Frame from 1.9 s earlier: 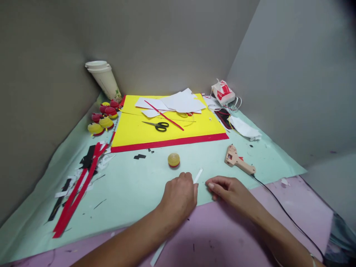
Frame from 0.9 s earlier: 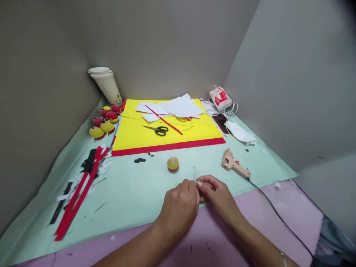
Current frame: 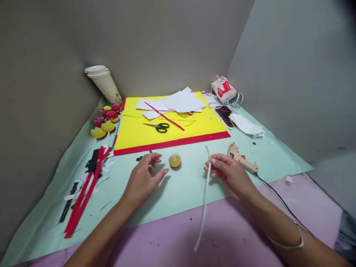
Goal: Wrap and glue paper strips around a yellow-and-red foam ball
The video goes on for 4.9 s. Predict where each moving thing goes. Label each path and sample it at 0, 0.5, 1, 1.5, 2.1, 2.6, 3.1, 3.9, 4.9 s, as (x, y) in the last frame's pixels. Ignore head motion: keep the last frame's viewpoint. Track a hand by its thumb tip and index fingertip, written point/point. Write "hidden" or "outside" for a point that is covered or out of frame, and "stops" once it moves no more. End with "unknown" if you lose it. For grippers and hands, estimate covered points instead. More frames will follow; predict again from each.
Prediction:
yellow-and-red foam ball: (175, 161) (175, 161) (174, 160) (171, 166) (172, 170) stops
yellow-and-white paper strip: (206, 199) (199, 187) (197, 187) (198, 192) (198, 194) (199, 192) (198, 193) (199, 194) (200, 196)
left hand: (167, 169)/(162, 158) (177, 168)/(173, 152) (176, 166)/(172, 151) (172, 174)/(168, 156) (170, 177)/(169, 159) unknown
right hand: (209, 159)/(209, 161) (200, 153)/(200, 155) (195, 157)/(193, 156) (192, 166)/(185, 159) (193, 171)/(183, 161) (193, 172)/(181, 161) (193, 173)/(181, 161) (193, 175)/(178, 162) (193, 176)/(178, 164)

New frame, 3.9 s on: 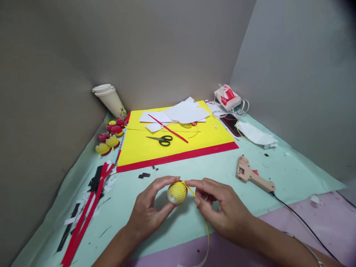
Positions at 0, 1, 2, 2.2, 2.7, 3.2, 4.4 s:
yellow-and-white paper strip: (207, 228) (209, 230) (211, 234) (212, 234) (209, 234) (204, 232) (186, 219)
left hand: (174, 200)/(176, 181) (175, 201)/(177, 182) (175, 202)/(179, 185) (176, 202)/(180, 185) (176, 202)/(181, 186) (177, 201)/(181, 186) (177, 199)/(176, 179)
right hand: (199, 200)/(182, 185) (200, 202)/(182, 187) (202, 208)/(184, 189) (201, 208)/(184, 189) (199, 209)/(183, 188) (199, 209)/(183, 188) (196, 193)/(186, 180)

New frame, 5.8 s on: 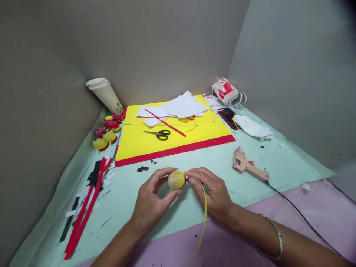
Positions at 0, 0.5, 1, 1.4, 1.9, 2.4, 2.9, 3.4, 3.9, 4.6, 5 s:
yellow-and-red foam ball: (177, 179) (177, 180) (179, 185) (179, 188) (181, 193) (184, 196) (184, 196) (183, 194) (180, 189) stops
yellow-and-white paper strip: (206, 212) (207, 212) (216, 213) (215, 213) (204, 213) (209, 218) (210, 220) (210, 220) (204, 220) (205, 220) (207, 223)
left hand: (178, 189)/(174, 172) (179, 189)/(176, 172) (178, 193)/(177, 176) (176, 195)/(178, 180) (176, 198)/(181, 187) (178, 202)/(185, 189) (180, 202)/(186, 190) (179, 200)/(185, 189) (175, 195)/(181, 184) (177, 195)/(182, 184) (179, 195)/(183, 181)
right hand: (192, 181)/(184, 176) (191, 181)/(183, 177) (191, 189)/(184, 177) (193, 192)/(184, 179) (201, 181)/(194, 170) (197, 194)/(188, 187) (196, 195)/(188, 189) (197, 193)/(188, 182) (197, 194)/(189, 183) (198, 191)/(185, 182) (196, 191)/(185, 183)

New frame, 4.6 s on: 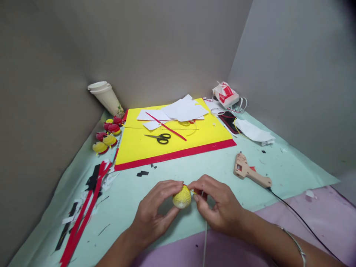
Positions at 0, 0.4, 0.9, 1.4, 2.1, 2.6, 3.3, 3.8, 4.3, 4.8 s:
yellow-and-red foam ball: (182, 197) (182, 195) (181, 192) (180, 192) (174, 186) (171, 183) (168, 183) (168, 182) (172, 184) (176, 187)
yellow-and-white paper strip: (206, 230) (209, 233) (200, 226) (203, 223) (209, 203) (207, 167) (198, 162) (197, 161) (199, 162) (203, 164)
beige hot glue gun: (248, 171) (248, 171) (248, 171) (248, 171) (248, 171) (248, 171) (248, 171) (244, 169) (225, 180) (210, 187)
left hand: (177, 202)/(184, 191) (180, 202)/(184, 188) (184, 203)/(182, 183) (185, 203)/(178, 185) (182, 193)/(171, 182) (178, 188)/(169, 179) (173, 182)/(167, 178) (173, 183)/(167, 178) (175, 185)/(171, 178) (181, 189)/(177, 181)
right hand: (199, 199)/(186, 190) (197, 198)/(186, 189) (194, 195)/(187, 188) (191, 193)/(186, 185) (208, 180)/(197, 171) (231, 158)/(219, 155) (253, 179)/(248, 163) (259, 181)/(251, 163) (224, 194)/(215, 190) (209, 200)/(199, 191)

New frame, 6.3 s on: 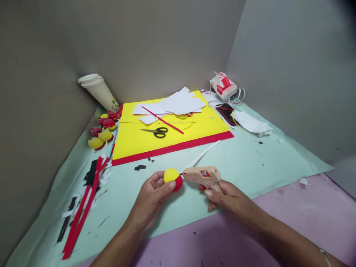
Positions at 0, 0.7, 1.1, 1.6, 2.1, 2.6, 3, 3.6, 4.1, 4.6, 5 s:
beige hot glue gun: (205, 177) (205, 177) (205, 176) (207, 175) (208, 174) (210, 173) (211, 171) (213, 168) stops
right hand: (205, 191)/(195, 184) (204, 191)/(194, 183) (205, 190)/(196, 184) (206, 188)/(197, 183) (206, 186)/(199, 183) (208, 185)/(198, 179) (209, 182)/(202, 182) (211, 178)/(206, 182) (214, 176)/(209, 182) (212, 176)/(208, 182) (212, 174)/(209, 180)

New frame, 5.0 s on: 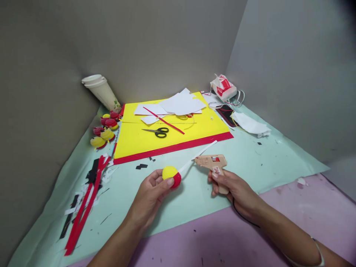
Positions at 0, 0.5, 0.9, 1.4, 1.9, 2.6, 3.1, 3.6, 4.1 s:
beige hot glue gun: (214, 164) (213, 165) (211, 169) (210, 171) (208, 174) (238, 168) (248, 168) stops
right hand: (213, 172)/(209, 178) (212, 175)/(208, 182) (210, 181)/(206, 187) (210, 183)/(205, 189) (207, 185)/(202, 190) (241, 179)/(236, 168) (214, 168)/(206, 171) (192, 156)/(191, 160) (197, 153)/(192, 156)

